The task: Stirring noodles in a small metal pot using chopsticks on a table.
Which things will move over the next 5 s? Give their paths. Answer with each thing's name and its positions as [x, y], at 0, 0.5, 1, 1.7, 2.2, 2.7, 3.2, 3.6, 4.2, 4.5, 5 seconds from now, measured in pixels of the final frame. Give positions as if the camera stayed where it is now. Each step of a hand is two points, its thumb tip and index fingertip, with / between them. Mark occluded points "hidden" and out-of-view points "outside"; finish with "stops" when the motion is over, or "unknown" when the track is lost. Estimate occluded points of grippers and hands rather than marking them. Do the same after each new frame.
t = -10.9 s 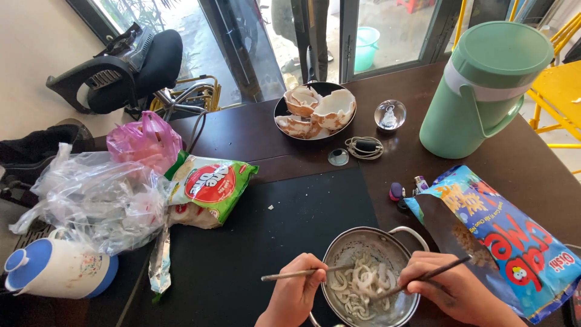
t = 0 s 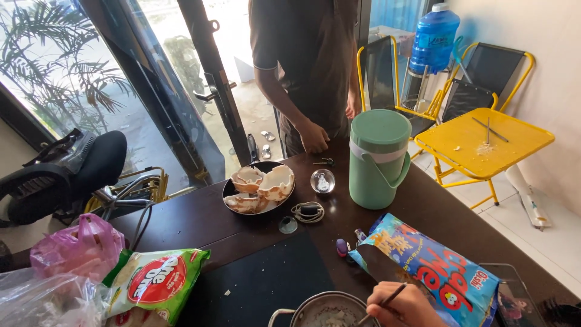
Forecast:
dark brown wooden chopstick: [381, 305] [387, 319] [373, 319] [389, 310] [387, 311] [384, 297] [394, 297] outside [390, 307] outside [379, 298]
small two-handled metal pot: [334, 318] [335, 319] [339, 326] outside outside outside outside stops
white noodles: [334, 321] [335, 323] outside outside outside outside outside outside outside outside outside
right hand: [368, 306]/[374, 313] outside [369, 317]/[367, 323] [370, 319]/[366, 319] [375, 317]/[377, 326] [368, 301]/[365, 306] [389, 294]/[384, 309] outside [381, 306]/[378, 320] outside [371, 300]/[372, 309]

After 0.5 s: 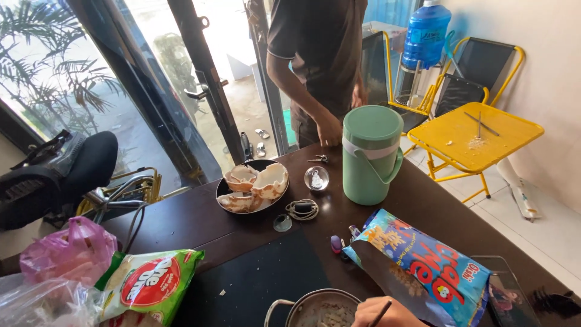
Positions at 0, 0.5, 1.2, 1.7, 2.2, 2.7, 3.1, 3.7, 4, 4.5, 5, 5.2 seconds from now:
dark brown wooden chopstick: [379, 315] [365, 315] [381, 306] [379, 307] [376, 293] [386, 293] outside [383, 303] [375, 326] [372, 294] outside [368, 325]
small two-handled metal pot: [329, 316] [333, 324] outside outside outside outside outside outside outside outside outside outside
white noodles: [329, 321] outside outside outside outside outside outside outside outside outside outside outside
right hand: [353, 326]/outside [361, 314]/[359, 320] [363, 315]/[359, 316] [367, 313]/[370, 322] [361, 297]/[358, 302] [381, 290]/[376, 305] outside [374, 303]/[371, 316] outside [363, 297]/[364, 305] outside outside

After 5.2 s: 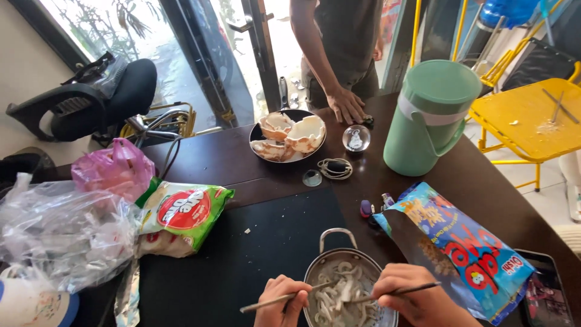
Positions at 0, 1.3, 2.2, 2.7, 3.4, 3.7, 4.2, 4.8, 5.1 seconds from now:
lighter brown wooden chopstick: [287, 297] [252, 298] [281, 302] [289, 297] [265, 295] [290, 296] [286, 296] [286, 292] [291, 296]
dark brown wooden chopstick: [394, 292] [440, 266] [402, 287] [395, 276] [429, 271] [400, 274] [392, 293] [399, 283] [391, 305]
left hand: [303, 291]/[310, 291] [271, 288]/[278, 298] [304, 296]/[310, 299] [307, 293]/[307, 300] [278, 289]/[284, 296] [302, 293]/[308, 294] [301, 293]/[307, 290] [305, 291]/[311, 294] [308, 289]/[311, 290]
right hand: [382, 300]/[378, 300] [414, 264]/[410, 271] [388, 290]/[383, 291] [382, 274]/[383, 286] [413, 270]/[404, 274] [390, 271]/[386, 280] [381, 298]/[376, 297] [384, 286]/[380, 291] [380, 315]/[380, 313]

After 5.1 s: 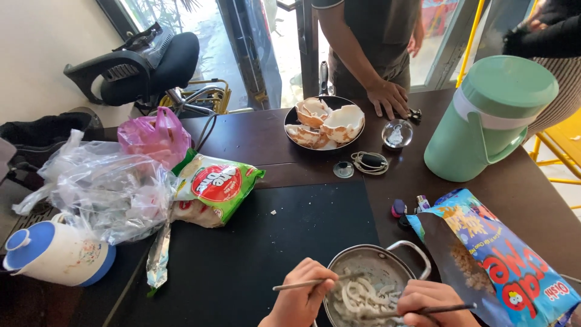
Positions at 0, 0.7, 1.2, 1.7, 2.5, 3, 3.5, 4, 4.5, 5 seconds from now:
lighter brown wooden chopstick: [313, 282] [299, 279] [295, 282] [301, 283] [308, 282] [313, 280] [301, 282] [307, 276] [284, 274] [278, 277]
dark brown wooden chopstick: [418, 311] [433, 300] [444, 302] [453, 307] [423, 296] [421, 313] [432, 291] [430, 302] [450, 281] [478, 294]
left hand: [332, 279]/[334, 280] [321, 285]/[325, 284] [312, 285]/[317, 285] [318, 283]/[326, 280] [322, 281]/[327, 285] [328, 281]/[330, 281] [321, 280]/[321, 288] [324, 274]/[327, 277] [304, 274]/[306, 284] [302, 272]/[311, 274]
right hand: [405, 318]/[404, 316] [420, 302]/[412, 304] [427, 305]/[416, 299] [437, 309]/[426, 311] [414, 299]/[406, 299] [409, 320]/[408, 318] [415, 289]/[411, 291] [416, 308]/[413, 312] [434, 281]/[431, 284] [452, 297]/[442, 307]

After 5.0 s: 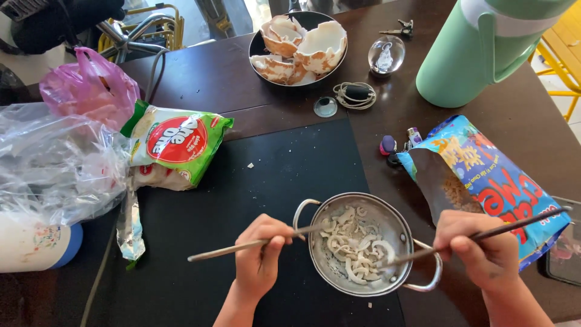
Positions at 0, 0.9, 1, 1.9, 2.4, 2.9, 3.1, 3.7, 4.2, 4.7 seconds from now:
lighter brown wooden chopstick: [257, 243] [293, 241] [287, 242] [260, 245] [284, 245] [294, 242] [284, 247] [291, 243] [296, 246] [287, 244]
dark brown wooden chopstick: [476, 236] [423, 242] [430, 241] [473, 243] [434, 234] [419, 228] [438, 228] [431, 242] [429, 231] [437, 243]
left hand: [283, 236]/[293, 234] [312, 240]/[314, 245] [307, 241]/[313, 244] [283, 238]/[292, 236] [302, 241]/[312, 238] [315, 235]/[318, 236] [307, 239]/[314, 239] [308, 241]/[313, 240] [311, 245]/[318, 244] [300, 244]/[309, 243]
right hand: [448, 243]/[434, 250] [408, 245]/[407, 250] [412, 245]/[407, 246] [443, 237]/[436, 241] [414, 236]/[405, 236] [401, 227]/[396, 231] [418, 229]/[406, 232] [414, 247]/[404, 243] [414, 232]/[407, 235] [416, 250]/[402, 245]

